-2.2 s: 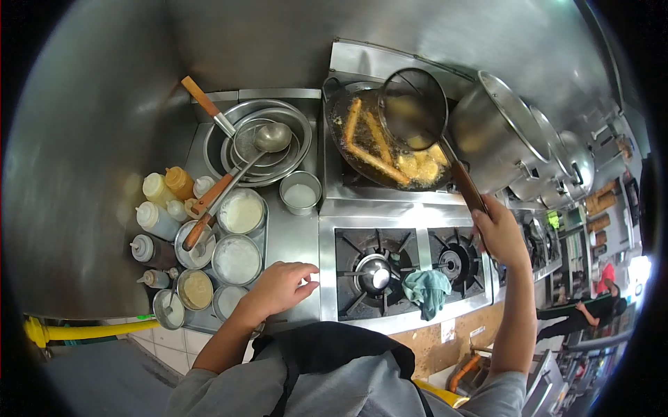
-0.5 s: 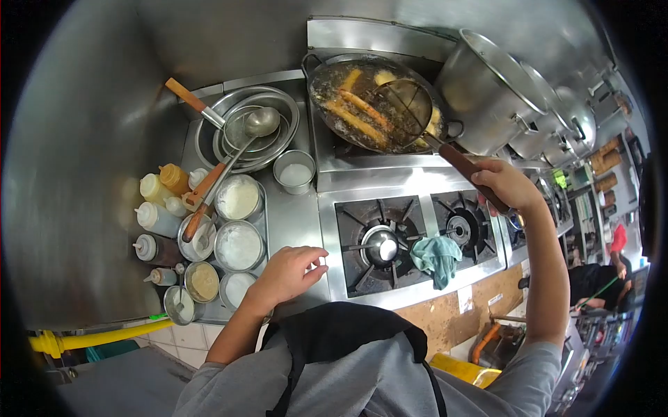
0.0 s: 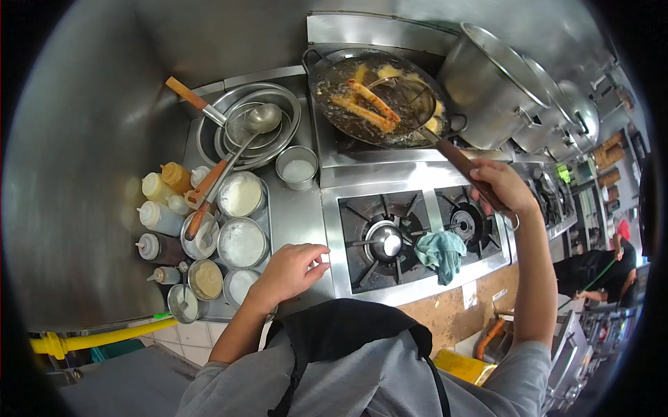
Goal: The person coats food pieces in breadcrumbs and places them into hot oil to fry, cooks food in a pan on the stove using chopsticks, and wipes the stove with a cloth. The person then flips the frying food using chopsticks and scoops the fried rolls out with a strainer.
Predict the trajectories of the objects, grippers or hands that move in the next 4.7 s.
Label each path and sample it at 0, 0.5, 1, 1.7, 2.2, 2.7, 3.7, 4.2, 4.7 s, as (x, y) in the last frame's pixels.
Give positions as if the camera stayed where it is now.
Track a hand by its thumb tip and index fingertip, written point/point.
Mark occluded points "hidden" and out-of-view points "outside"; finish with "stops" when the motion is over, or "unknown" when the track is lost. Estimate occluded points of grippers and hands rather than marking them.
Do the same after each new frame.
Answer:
mesh strainer with dark wooden handle: (420, 127) (413, 88) (418, 74) (413, 86) (423, 94) (407, 116) (384, 122) (380, 117) (393, 104)
golden fried spring roll: (359, 76) (359, 76) (359, 76) (359, 76) (359, 76) (359, 76) (356, 94) (355, 76) (379, 67)
golden fried spring roll: (362, 113) (362, 113) (362, 113) (362, 113) (362, 113) (368, 110) (380, 105) (375, 97) (397, 91)
browned fried spring roll: (375, 101) (375, 101) (375, 101) (375, 101) (375, 101) (375, 101) (383, 104) (382, 99) (402, 91)
left hand: (328, 263)/(327, 251) (331, 264)/(332, 252) (322, 257)/(321, 245) (330, 261)/(331, 248) (332, 260)/(332, 248) (338, 264)/(337, 252) (340, 273)/(339, 261) (333, 278)/(331, 266) (330, 278)/(329, 266)
right hand: (475, 170)/(465, 165) (443, 129)/(445, 124) (457, 131)/(458, 109) (438, 125)/(435, 119) (461, 132)/(457, 128) (440, 145)/(437, 150) (414, 154)/(410, 160) (415, 158)/(406, 156) (429, 151)/(419, 148)

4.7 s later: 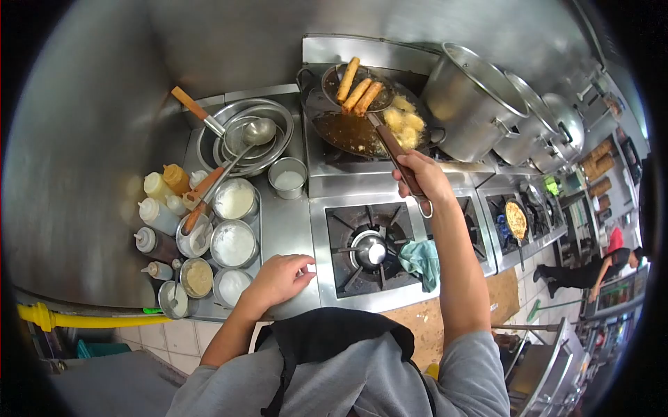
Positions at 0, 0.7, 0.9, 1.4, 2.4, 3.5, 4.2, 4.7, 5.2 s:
mesh strainer with dark wooden handle: (372, 116) (377, 120) (381, 118) (424, 29) (396, 138) (525, 260) (540, 354) (568, 315) (581, 289)
golden fried spring roll: (348, 79) (364, 87) (368, 85) (375, 94) (393, 114) (574, 276) (567, 337) (590, 292) (597, 269)
golden fried spring roll: (357, 95) (362, 102) (365, 101) (369, 106) (377, 118) (527, 241) (554, 342) (581, 298) (590, 275)
browned fried spring roll: (368, 98) (372, 106) (375, 105) (379, 109) (387, 120) (523, 236) (556, 347) (583, 302) (592, 277)
left hand: (313, 273)/(313, 262) (317, 233)/(316, 221) (333, 270)/(329, 265) (334, 299)/(321, 298) (343, 313)/(328, 312) (407, 362)/(393, 359) (489, 388)/(485, 386) (553, 310)/(549, 309) (564, 278)/(560, 277)
right hand: (403, 156)/(395, 155) (412, 158)/(405, 155) (418, 153)/(412, 156) (466, 65)/(461, 79) (428, 165)/(427, 177) (522, 318)/(514, 296) (525, 385)/(526, 378) (560, 340)/(559, 336) (576, 307)/(575, 307)

